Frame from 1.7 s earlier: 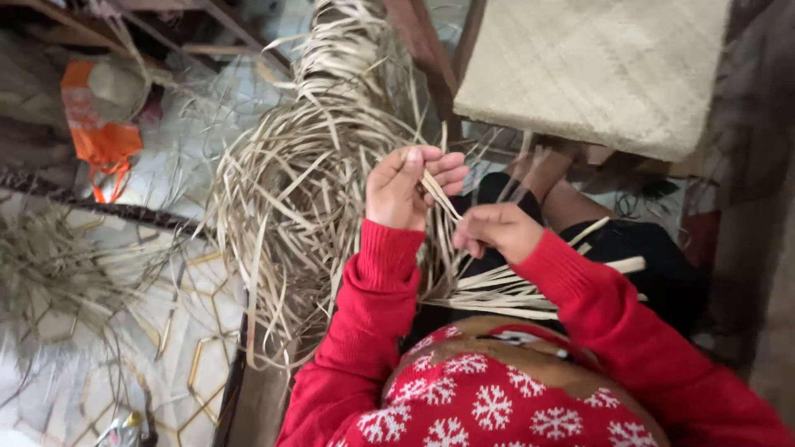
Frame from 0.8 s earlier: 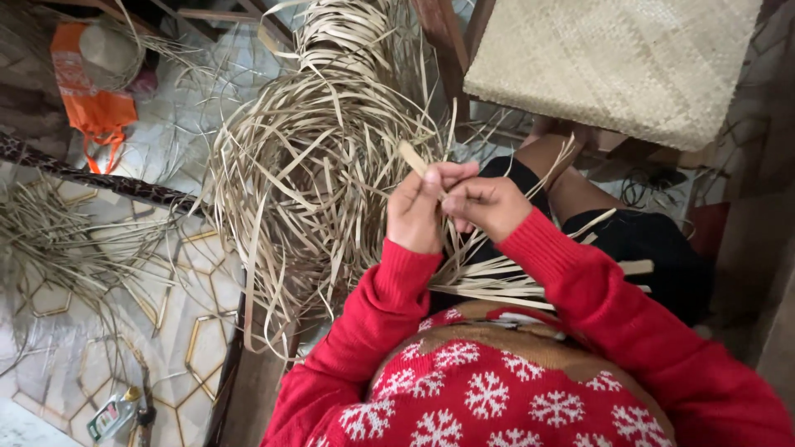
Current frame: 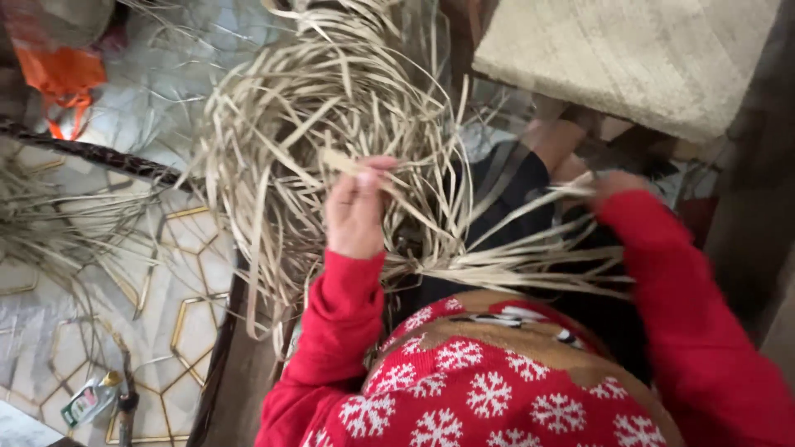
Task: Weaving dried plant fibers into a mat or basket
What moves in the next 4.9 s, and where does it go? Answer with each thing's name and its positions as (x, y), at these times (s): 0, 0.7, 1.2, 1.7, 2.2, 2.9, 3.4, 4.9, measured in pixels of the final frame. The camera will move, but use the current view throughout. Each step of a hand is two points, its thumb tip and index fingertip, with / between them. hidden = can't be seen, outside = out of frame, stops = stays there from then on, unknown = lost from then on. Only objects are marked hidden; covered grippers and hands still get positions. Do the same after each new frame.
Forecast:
pale dried leaf strip: (400, 199) (537, 192) (534, 193) (521, 196) (471, 161) hidden hidden hidden
pale dried leaf strip: hidden hidden hidden hidden hidden (537, 229) (582, 209) (576, 222)
left hand: (367, 171)/(389, 166) (532, 200)/(538, 215) (527, 198)/(539, 199) (540, 183)/(546, 157) (507, 232)/(492, 227) (458, 197)/(449, 198) (602, 192)/(609, 182) (592, 205)/(588, 197)
right hand: (594, 204)/(604, 208) (545, 182)/(556, 179) (642, 167)/(638, 155) (470, 243)/(485, 230) (508, 228)/(510, 213) (545, 227)/(541, 215) (555, 217)/(557, 217) (599, 211)/(596, 214)

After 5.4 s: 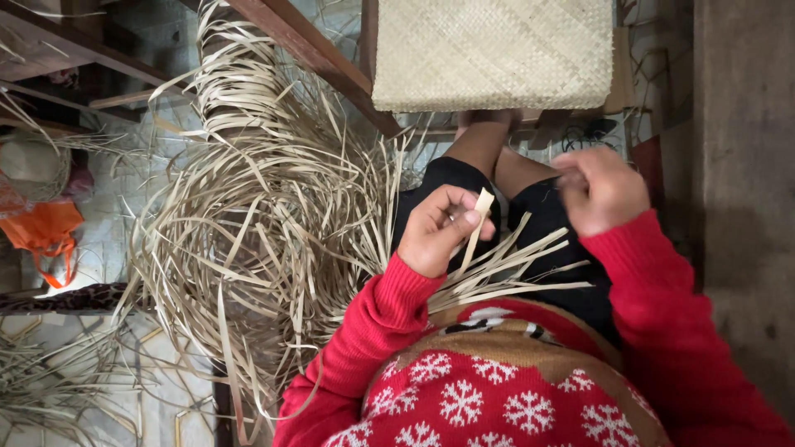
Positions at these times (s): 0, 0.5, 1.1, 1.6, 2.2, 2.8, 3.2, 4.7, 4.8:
pale dried leaf strip: (475, 233) (487, 227) (483, 249) (483, 261) (474, 268) (462, 262) stops
left hand: (480, 215)/(479, 207) (484, 219)/(487, 214) (482, 238)/(481, 239) (485, 253)/(482, 250) (474, 263)/(470, 261) (458, 250)/(461, 250) stops
right hand: (558, 178)/(554, 171) (500, 225)/(502, 226) (495, 245)/(496, 252) (494, 256)/(498, 262) (480, 264)/(484, 263) (471, 260)/(474, 263) stops

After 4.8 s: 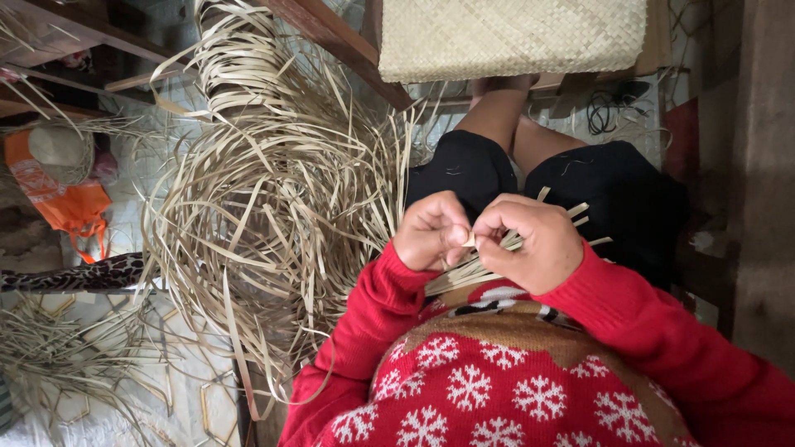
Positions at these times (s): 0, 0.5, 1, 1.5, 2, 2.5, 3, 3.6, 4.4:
pale dried leaf strip: (470, 246) (475, 222) (478, 225) (482, 225) (480, 231) (484, 228) (487, 233) (483, 233) (485, 224)
left hand: (467, 234)/(469, 231) (480, 227)/(477, 227) (475, 223)/(480, 232) (489, 228)/(478, 222) (478, 232)/(475, 234) (480, 224)/(481, 222) (485, 232)/(485, 231) (481, 231)/(479, 231) (479, 228)/(480, 229)
right hand: (473, 244)/(480, 242) (488, 227)/(487, 227) (488, 220)/(483, 218) (492, 208)/(489, 214) (501, 199)/(497, 204) (495, 222)/(490, 214) (495, 225)/(492, 227) (490, 214)/(491, 223) (507, 205)/(504, 213)

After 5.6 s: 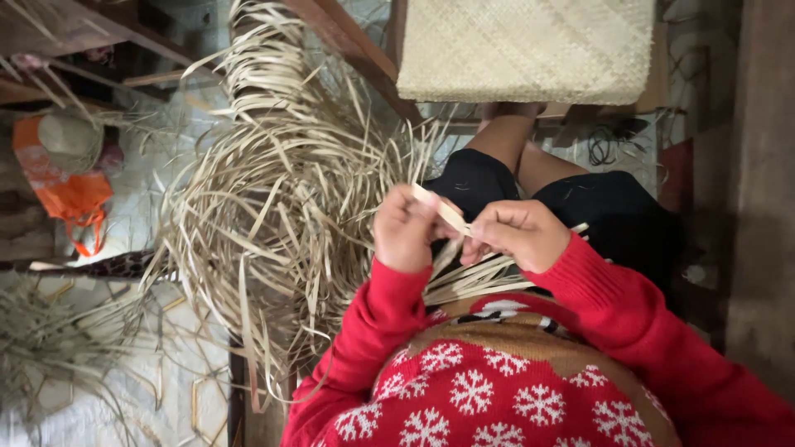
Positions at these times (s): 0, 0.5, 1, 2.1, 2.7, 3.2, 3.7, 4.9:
pale dried leaf strip: (452, 219) (413, 232) (378, 253) (452, 185) (451, 202) (462, 194) (462, 192) (462, 178)
left hand: (433, 199)/(430, 199) (397, 207)/(423, 195) (329, 234)/(354, 219) (427, 263)/(424, 250) (429, 263)/(429, 261) (426, 258)/(423, 260) (429, 262)/(425, 261) (439, 256)/(437, 255)
right hand: (472, 230)/(474, 242) (441, 239)/(436, 243) (449, 246)/(458, 246) (462, 237)/(465, 228) (446, 246)/(455, 243) (529, 190)/(534, 188) (446, 261)/(455, 250) (529, 167)/(532, 141)

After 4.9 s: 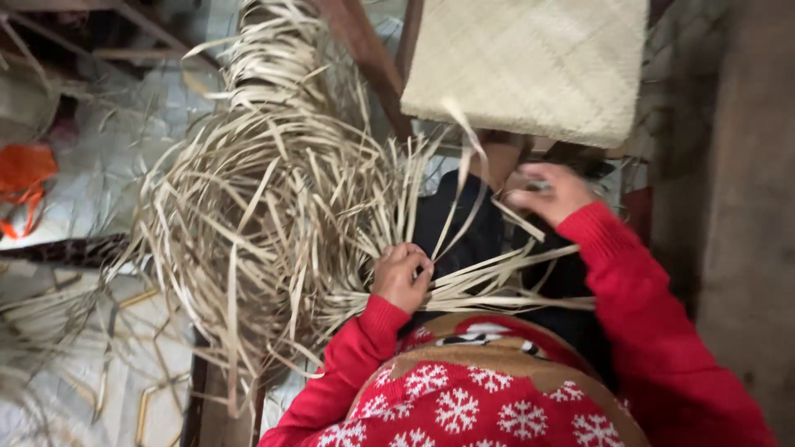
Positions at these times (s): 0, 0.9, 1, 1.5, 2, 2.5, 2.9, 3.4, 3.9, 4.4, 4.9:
pale dried leaf strip: (460, 199) (406, 180) (419, 178) (416, 190) hidden hidden hidden hidden hidden hidden hidden
pale dried leaf strip: hidden hidden hidden (506, 263) (479, 254) (518, 232) (535, 233) (518, 255) (525, 259) (519, 268) (506, 259)
left hand: (430, 273)/(427, 272) (426, 240)/(420, 201) (436, 238)/(439, 217) (437, 261)/(440, 252) (403, 277)/(403, 257) (511, 236)/(513, 223) (515, 230)/(522, 228) (504, 243)/(502, 249) (511, 246)/(504, 255) (502, 255)/(499, 262) (484, 246)/(485, 253)
right hand: (522, 197)/(526, 172) (544, 212)/(543, 209) (536, 225)/(543, 224) (587, 199)/(578, 194) (532, 224)/(532, 218) (532, 220)/(528, 217) (526, 228)/(534, 227) (525, 250)/(518, 245) (523, 251)/(518, 247) (513, 258)/(515, 258) (504, 259)/(499, 254)

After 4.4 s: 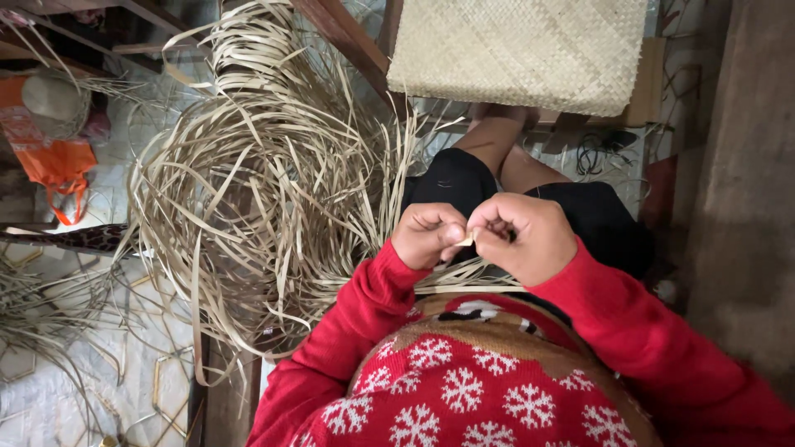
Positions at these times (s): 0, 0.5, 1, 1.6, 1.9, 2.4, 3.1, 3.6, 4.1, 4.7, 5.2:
pale dried leaf strip: (465, 242) (454, 233) (457, 234) (459, 234) (455, 234) (459, 233) (462, 227) (470, 221) (466, 225) (465, 219) (461, 207)
left hand: (466, 229)/(464, 237) (450, 221)/(453, 228) (456, 218)/(456, 225) (454, 221)/(453, 231) (448, 219)/(449, 228) (451, 219)/(449, 224) (455, 212)/(454, 221) (467, 217)/(468, 207) (456, 214)/(460, 207) (461, 217)/(463, 210) (460, 211)/(459, 206)
right hand: (474, 233)/(475, 232) (464, 234)/(460, 229) (467, 228)/(462, 224) (465, 230)/(463, 230) (461, 234)/(457, 228) (463, 230)/(459, 224) (464, 225)/(463, 221) (473, 214)/(471, 214) (470, 215)/(468, 215) (470, 205)/(463, 205) (477, 205)/(474, 188)

